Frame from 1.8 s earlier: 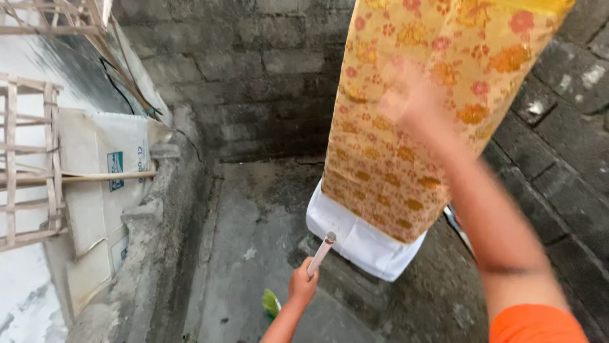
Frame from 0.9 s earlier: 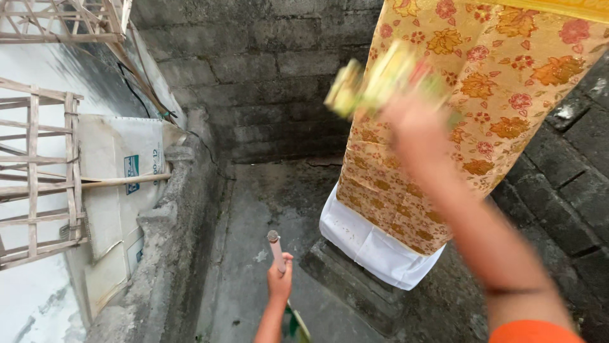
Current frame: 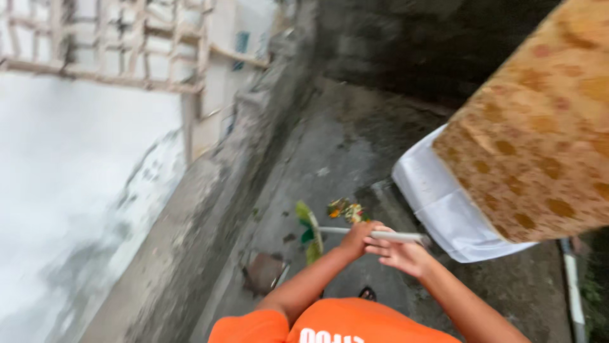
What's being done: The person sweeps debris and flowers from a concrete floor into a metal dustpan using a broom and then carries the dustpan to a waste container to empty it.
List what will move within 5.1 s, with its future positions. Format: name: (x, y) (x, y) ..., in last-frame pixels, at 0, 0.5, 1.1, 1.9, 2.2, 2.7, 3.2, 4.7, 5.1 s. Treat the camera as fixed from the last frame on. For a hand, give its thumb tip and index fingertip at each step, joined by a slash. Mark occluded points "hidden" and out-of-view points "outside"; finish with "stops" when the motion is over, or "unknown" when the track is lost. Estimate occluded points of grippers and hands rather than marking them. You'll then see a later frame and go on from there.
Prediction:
green-bristled broom with white handle: (341, 232) (355, 228) (352, 230) (362, 185) (331, 217) (368, 210) (368, 232) (328, 227) (371, 233)
bunch of palm-leaf flower offerings: (345, 211) (345, 211) (329, 205) (307, 198) (307, 205) (290, 235) stops
left hand: (377, 238)/(384, 232) (352, 260)/(353, 242) (312, 296)/(307, 288) (372, 238)/(373, 209) (367, 235)/(358, 208) (398, 248)/(403, 242) (392, 276)/(395, 263) (360, 268)/(359, 248) (375, 272)/(376, 251)
right hand: (385, 238)/(372, 230) (376, 260)/(372, 248) (365, 273)/(367, 268) (375, 225)/(377, 222) (372, 247)/(372, 249) (386, 249)/(390, 253) (393, 289)/(393, 285) (359, 272)/(356, 265) (379, 277)/(377, 270)

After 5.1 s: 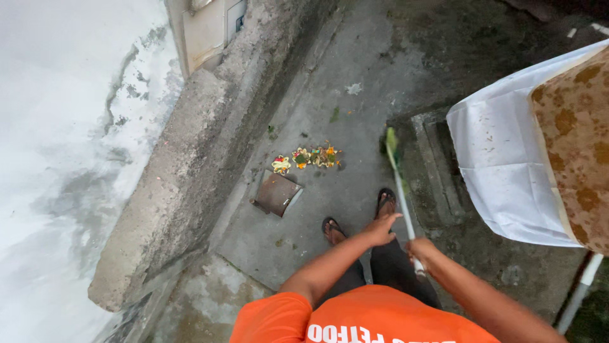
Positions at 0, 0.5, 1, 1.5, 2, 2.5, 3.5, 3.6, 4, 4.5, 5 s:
green-bristled broom with white handle: (401, 191) (384, 208) (357, 199) (391, 132) (371, 125) (344, 140) (320, 199) (306, 206) (314, 171) (301, 210) (329, 181)
long-handled metal dustpan: (277, 193) (277, 193) (277, 193) (277, 193) (277, 193) (277, 193) (268, 197) (268, 196) (272, 200) (272, 207) (272, 209)
bunch of palm-leaf flower offerings: (306, 159) (306, 159) (306, 159) (306, 159) (306, 159) (306, 159) (279, 173) (269, 175) (260, 186) (254, 198) (258, 204)
left hand: (394, 236)/(401, 213) (379, 243)/(390, 223) (361, 241)/(362, 219) (371, 221)/(370, 200) (357, 205)/(346, 192) (304, 252)/(288, 249) (271, 199)/(267, 201) (268, 202)/(264, 205) (255, 209)/(252, 213) (258, 209)/(256, 208) (259, 224)/(256, 222)
right hand: (398, 242)/(397, 231) (421, 284)/(420, 259) (387, 249)/(385, 234) (401, 178)/(397, 170) (436, 178)/(427, 164) (373, 159)/(378, 158) (344, 249)/(345, 236) (339, 257)/(338, 242) (356, 216)/(353, 196) (367, 237)/(352, 222) (377, 226)/(370, 205)

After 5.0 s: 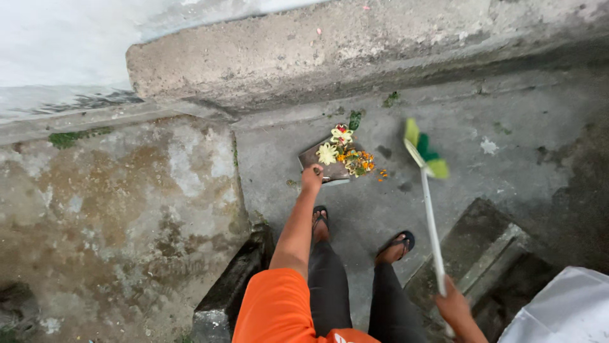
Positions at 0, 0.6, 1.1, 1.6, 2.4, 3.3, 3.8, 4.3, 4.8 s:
green-bristled broom with white handle: (429, 210) (346, 204) (359, 193) (406, 172) (393, 172) (349, 217) (335, 167) (338, 233) (327, 203)
long-handled metal dustpan: (325, 160) (311, 163) (298, 171) (294, 174) (294, 175) (287, 182) (282, 191) (283, 202) (273, 225)
bunch of palm-leaf flower offerings: (343, 153) (304, 153) (289, 172) (284, 173) (283, 174) (279, 184) (276, 197) (283, 210) (268, 232)
left hand: (323, 169)/(323, 165) (316, 171)/(314, 165) (289, 171)/(287, 170) (276, 175)/(273, 174) (277, 181)/(275, 179) (278, 189)/(277, 188) (265, 202)/(262, 206) (267, 215)/(266, 218) (257, 236)/(257, 239)
right hand: (434, 293)/(442, 268) (424, 319)/(416, 286) (419, 266)/(412, 237) (430, 256)/(432, 228) (420, 238)/(425, 216) (425, 278)/(414, 251) (395, 212)/(383, 190) (443, 281)/(416, 254) (375, 232)/(368, 218)

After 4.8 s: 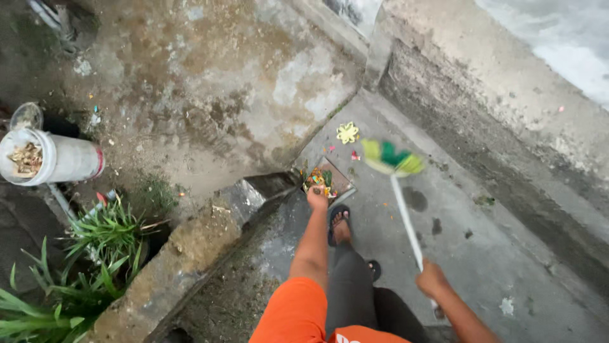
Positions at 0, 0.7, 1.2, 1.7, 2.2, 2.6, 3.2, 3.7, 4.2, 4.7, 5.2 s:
green-bristled broom with white handle: (403, 212) (408, 120) (396, 192) (414, 161) (403, 233) (400, 172) (394, 232) (363, 246) (396, 237) (402, 145) (344, 37)
long-handled metal dustpan: (327, 180) (332, 176) (350, 206) (346, 210) (334, 238) (336, 246) (331, 276) (344, 292) (345, 293) (343, 236) (313, 97)
bunch of palm-leaf flower offerings: (319, 181) (324, 180) (345, 214) (346, 217) (335, 244) (336, 254) (333, 285) (344, 300) (346, 306) (345, 249) (313, 105)
left hand: (325, 175)/(321, 177) (329, 186)/(328, 190) (349, 198)/(349, 204) (345, 227)/(345, 231) (340, 237)/(338, 242) (333, 266)/(334, 270) (338, 278)/(339, 284) (337, 300)/(338, 305) (345, 294)/(349, 299) (327, 229)/(332, 235) (259, 121)/(271, 126)
right hand: (421, 267)/(421, 252) (473, 163)/(459, 139) (463, 214)/(450, 203) (543, 194)/(521, 172) (505, 255)/(480, 238) (488, 193)/(460, 174) (509, 229)/(469, 218) (430, 252)/(413, 243) (521, 239)/(481, 221) (485, 171)/(465, 158) (400, 62)/(397, 61)

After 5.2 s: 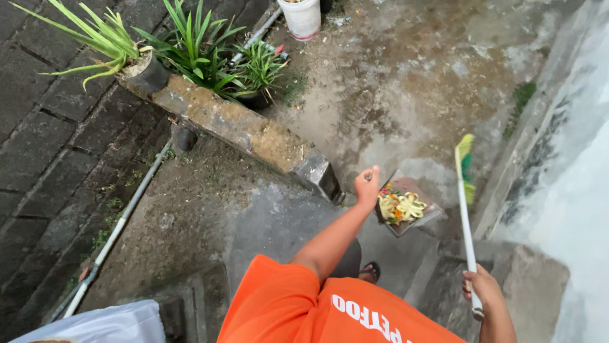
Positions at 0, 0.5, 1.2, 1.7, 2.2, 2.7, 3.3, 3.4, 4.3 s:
green-bristled broom with white handle: (465, 217) (458, 135) (428, 49) outside outside outside outside outside (374, 7)
long-handled metal dustpan: (407, 204) (387, 121) (360, 40) outside outside outside outside outside (380, 16)
bunch of palm-leaf flower offerings: (401, 206) (388, 122) (357, 46) outside outside outside outside outside hidden
left hand: (376, 167)/(374, 177) (391, 92)/(385, 104) (330, 27)/(334, 40) outside outside outside outside outside outside/(347, 0)
right hand: (459, 270)/(459, 267) (467, 177)/(466, 175) (440, 67)/(447, 69) (415, 6)/(412, 11) outside outside outside outside (375, 1)/(376, 0)

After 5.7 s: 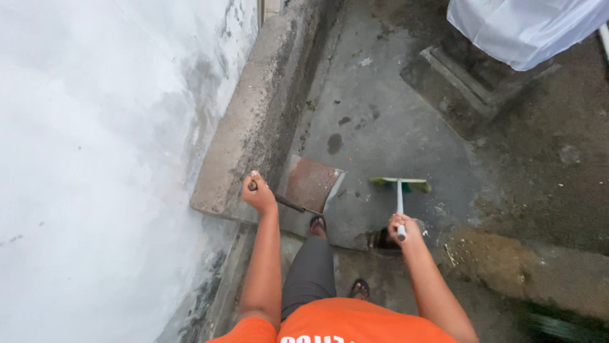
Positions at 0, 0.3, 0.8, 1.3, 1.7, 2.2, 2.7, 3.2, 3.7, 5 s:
green-bristled broom with white handle: (400, 200) (398, 167) (390, 120) (391, 7) (402, 27) (396, 87) (432, 65) (399, 113) (578, 84) (554, 139)
long-handled metal dustpan: (312, 185) (312, 143) (308, 57) (341, 25) (369, 3) outside (433, 22) (469, 44) (522, 65) (559, 84)
left hand: (254, 171)/(261, 183) (265, 115)/(268, 127) (275, 39)/(275, 53) (315, 2)/(312, 14) outside outside outside (491, 17)/(478, 20) (536, 56)/(523, 53) (584, 62)/(568, 58)
right hand: (393, 209)/(396, 214) (406, 176)/(401, 176) (392, 122)/(387, 122) (397, 22)/(392, 23) (402, 43)/(403, 46) (373, 93)/(378, 105) (406, 69)/(414, 77) (372, 99)/(379, 103) (518, 81)/(526, 87) (547, 124)/(556, 135)

